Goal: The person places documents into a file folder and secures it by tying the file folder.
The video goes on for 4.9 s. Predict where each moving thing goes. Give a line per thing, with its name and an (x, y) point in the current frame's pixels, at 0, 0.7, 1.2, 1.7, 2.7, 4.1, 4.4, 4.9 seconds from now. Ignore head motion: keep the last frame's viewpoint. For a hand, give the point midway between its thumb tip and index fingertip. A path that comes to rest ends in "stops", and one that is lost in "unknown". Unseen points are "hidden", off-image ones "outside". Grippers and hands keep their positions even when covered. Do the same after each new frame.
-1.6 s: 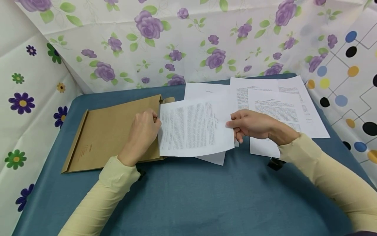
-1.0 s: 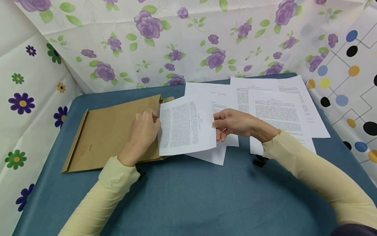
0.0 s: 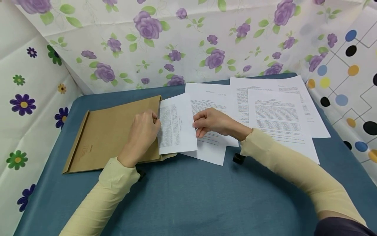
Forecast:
printed white sheet: (174, 125) (170, 126) (167, 126) (166, 126) (163, 128) (159, 131) stops
right hand: (191, 126) (178, 127) (172, 128) (172, 130) (166, 131) (160, 133) (167, 129) (200, 115)

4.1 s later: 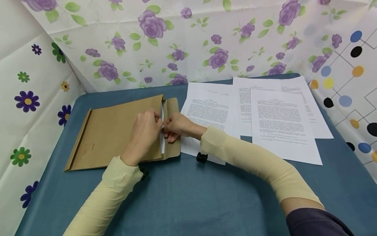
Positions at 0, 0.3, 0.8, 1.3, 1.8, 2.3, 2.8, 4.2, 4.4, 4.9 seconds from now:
printed white sheet: (207, 122) (207, 122) (207, 122) (207, 122) (207, 122) (206, 123) (206, 122) (206, 121) (209, 118) (218, 105)
right hand: (163, 132) (170, 128) (203, 114) (216, 105) (218, 99) (215, 101) (215, 101) (220, 100) (226, 98) (240, 89)

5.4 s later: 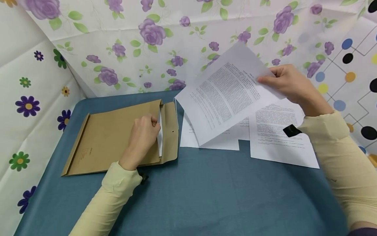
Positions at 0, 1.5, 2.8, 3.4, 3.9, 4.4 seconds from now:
printed white sheet: (227, 94) (204, 108) (194, 122) (186, 126) (179, 128) (176, 128)
right hand: (251, 83) (231, 95) (216, 110) (211, 124) (206, 126) (199, 132)

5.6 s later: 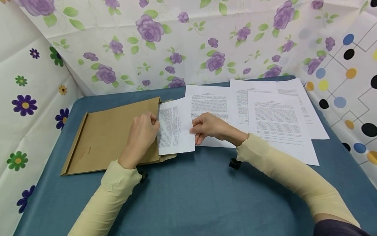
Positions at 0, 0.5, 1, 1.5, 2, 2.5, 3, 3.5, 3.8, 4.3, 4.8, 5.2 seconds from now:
printed white sheet: (173, 127) (174, 127) (172, 126) (173, 128) (172, 128) (170, 127) (165, 129) (163, 130) stops
right hand: (189, 134) (190, 134) (181, 130) (181, 129) (177, 127) (175, 125) (164, 128) (163, 131) (162, 130) (161, 129) (163, 128) (168, 123)

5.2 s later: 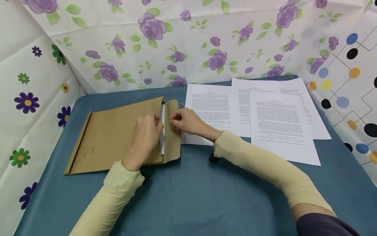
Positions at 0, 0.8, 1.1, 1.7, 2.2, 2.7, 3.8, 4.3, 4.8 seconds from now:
right hand: (169, 122) (200, 112) (216, 107) (250, 100) (271, 96) (269, 92) (259, 98) stops

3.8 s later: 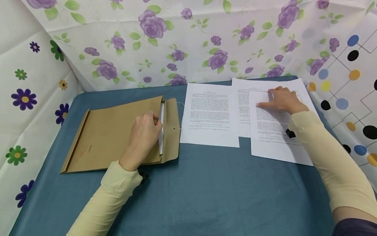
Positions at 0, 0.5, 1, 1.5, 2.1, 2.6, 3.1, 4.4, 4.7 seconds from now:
printed white sheet: (280, 123) (281, 122) (280, 123) (278, 126) (296, 118) (301, 114) (281, 104) (217, 118) (210, 119)
right hand: (259, 99) (262, 99) (261, 98) (279, 95) (305, 89) (313, 84) (307, 79) (242, 98) (235, 99)

